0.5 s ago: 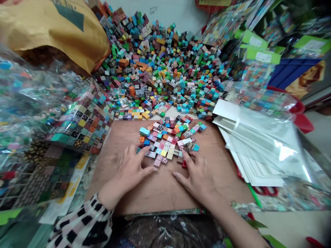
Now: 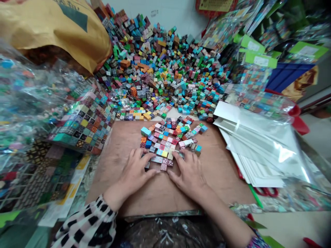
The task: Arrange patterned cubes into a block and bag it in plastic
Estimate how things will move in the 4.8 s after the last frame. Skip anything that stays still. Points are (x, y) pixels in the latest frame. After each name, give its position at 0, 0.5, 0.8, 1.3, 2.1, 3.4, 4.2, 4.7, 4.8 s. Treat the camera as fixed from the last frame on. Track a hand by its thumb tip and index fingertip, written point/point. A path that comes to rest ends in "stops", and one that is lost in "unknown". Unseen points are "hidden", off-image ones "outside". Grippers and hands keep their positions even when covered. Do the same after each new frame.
light blue and pink-speckled cube pair: hidden (146, 167) (148, 171) (149, 172) (150, 174) stops
white speckled cube pair: (157, 159) (157, 161) (157, 165) (160, 165) (160, 168) stops
red and pink cube pair: hidden hidden hidden hidden hidden (187, 160) (179, 176) (176, 178) (174, 178)
brown and pale blue cube pair: hidden hidden hidden hidden hidden (182, 157) (177, 169) (176, 171) hidden
left hand: (157, 169)/(155, 155) (149, 172)/(152, 158) (153, 175)/(155, 161) (155, 177)/(156, 163) (158, 178)/(157, 165) (159, 181)/(159, 167) stops
right hand: (172, 169)/(173, 153) (165, 171)/(163, 158) (165, 174)/(161, 164) (170, 173)/(170, 165) (167, 176)/(171, 166) (182, 175)/(181, 171) (178, 182)/(182, 177) (176, 181)/(173, 167) (174, 181)/(173, 168)

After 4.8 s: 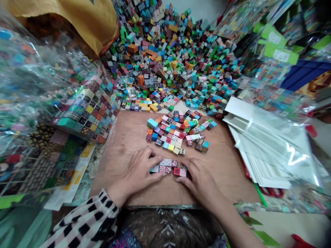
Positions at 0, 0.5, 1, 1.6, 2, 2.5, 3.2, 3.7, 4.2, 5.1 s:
red and pink cube pair: (180, 172) (179, 172) (180, 175) (181, 180) (175, 177) (175, 178) (182, 188) (183, 165) (181, 167) (183, 169)
brown and pale blue cube pair: hidden hidden hidden hidden (177, 170) (176, 170) (178, 171) (178, 171) (178, 174) (179, 176)
left hand: (162, 173)/(164, 160) (162, 173)/(164, 160) (163, 172)/(164, 160) (163, 172)/(164, 160) (162, 173)/(164, 161) (165, 173)/(164, 160) (165, 173)/(164, 160) (164, 174)/(164, 160) (163, 175)/(164, 163) (162, 179)/(162, 167)
right hand: (179, 175)/(179, 162) (181, 176)/(176, 163) (182, 179)/(176, 166) (184, 182)/(177, 170) (180, 181)/(176, 168) (171, 178)/(178, 178) (184, 195)/(178, 181) (186, 166)/(183, 163) (175, 178)/(175, 164) (176, 180)/(175, 166)

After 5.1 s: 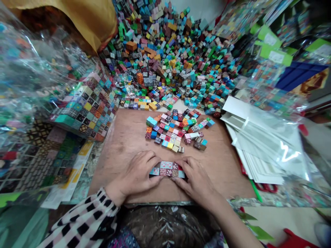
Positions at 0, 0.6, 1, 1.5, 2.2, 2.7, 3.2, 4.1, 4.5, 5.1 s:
gray patterned cube cluster: hidden hidden hidden (151, 150) (144, 152) (145, 154) (140, 154) (141, 168) stops
blue and yellow cube pair: (168, 145) (168, 145) (166, 150) (161, 157) (154, 158) hidden hidden hidden hidden hidden
left hand: (161, 176)/(161, 164) (157, 147)/(158, 137) (157, 150)/(157, 143) (150, 154)/(151, 149) (143, 157)/(145, 151) (144, 159)/(149, 147) (139, 159)/(142, 151) (138, 170)/(148, 160) (141, 172)/(151, 157) (144, 175)/(151, 158)
right hand: (175, 177)/(174, 164) (176, 142)/(177, 131) (169, 146)/(169, 135) (164, 151)/(161, 138) (157, 153)/(155, 140) (146, 180)/(152, 147) unknown

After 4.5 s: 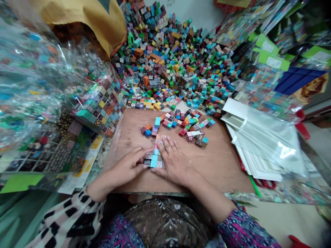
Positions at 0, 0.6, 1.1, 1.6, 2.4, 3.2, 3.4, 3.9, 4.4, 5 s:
red and pink cube pair: hidden hidden (178, 161) (188, 167) (186, 164) stops
dark striped cube: hidden hidden (175, 154) (175, 154) (175, 154) (178, 152) (187, 155) (190, 170) stops
left hand: (146, 164)/(156, 150) (149, 167)/(156, 152) (152, 168)/(154, 154) (152, 167)/(157, 156) (153, 169)/(158, 155) (167, 169)/(168, 156) (168, 166)/(169, 155) (168, 167)/(169, 156) (158, 167)/(160, 154) (158, 165)/(163, 161)
right hand: (152, 170)/(157, 143) (153, 170)/(157, 143) (173, 165)/(174, 138) (181, 176)/(185, 156) (192, 164)/(186, 157) (179, 154)/(176, 153) (189, 160)/(185, 157) (193, 175)/(189, 167) (186, 172)/(183, 158) (165, 149)/(155, 147)

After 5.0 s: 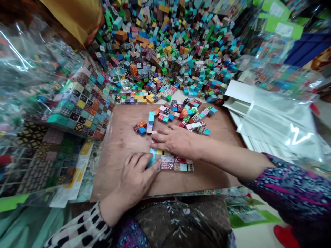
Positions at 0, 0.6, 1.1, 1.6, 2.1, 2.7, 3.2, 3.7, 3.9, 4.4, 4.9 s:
orange and pink cube pair: hidden hidden hidden hidden (180, 141) (184, 143) (183, 147) (183, 151) (184, 150) (187, 150) (190, 149)
red and white four-cube cluster: (155, 143) hidden hidden (172, 143) (173, 144) (175, 143) (175, 145) (178, 146) (177, 145) stops
left hand: (155, 167)/(161, 162) (154, 171)/(161, 162) (164, 174)/(163, 160) (165, 169)/(163, 154) (165, 171)/(163, 152) (168, 171)/(166, 152) (173, 169)/(177, 157) stops
right hand: (162, 147)/(151, 147) (165, 146)/(153, 147) (164, 153)/(155, 148) (172, 151)/(166, 141) (183, 155)/(176, 138) (188, 164)/(186, 152) (185, 151)/(168, 142) (187, 149)/(175, 141) (185, 149)/(171, 142) (186, 148)/(173, 141) (188, 150)/(185, 146)

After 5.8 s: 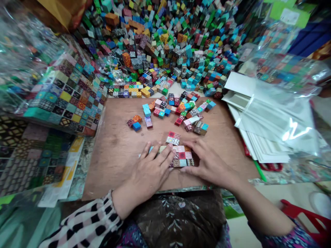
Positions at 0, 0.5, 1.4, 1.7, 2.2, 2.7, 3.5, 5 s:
red and white four-cube cluster: (173, 138) (173, 138) (170, 138) (174, 137) (203, 148) (198, 161) stops
dark brown and turquoise cube cluster: (201, 127) (201, 127) (201, 127) (201, 127) (201, 127) (201, 127) (201, 127) (196, 148)
left hand: (171, 167)/(175, 153) (141, 172)/(142, 150) (144, 170)/(146, 152) stops
right hand: (182, 166)/(180, 144) (185, 169)/(180, 147) (166, 141)/(168, 137) (170, 139)/(170, 134) (200, 150)/(198, 143) (202, 160)/(194, 154) (197, 146)/(199, 131) (202, 154)/(195, 142)

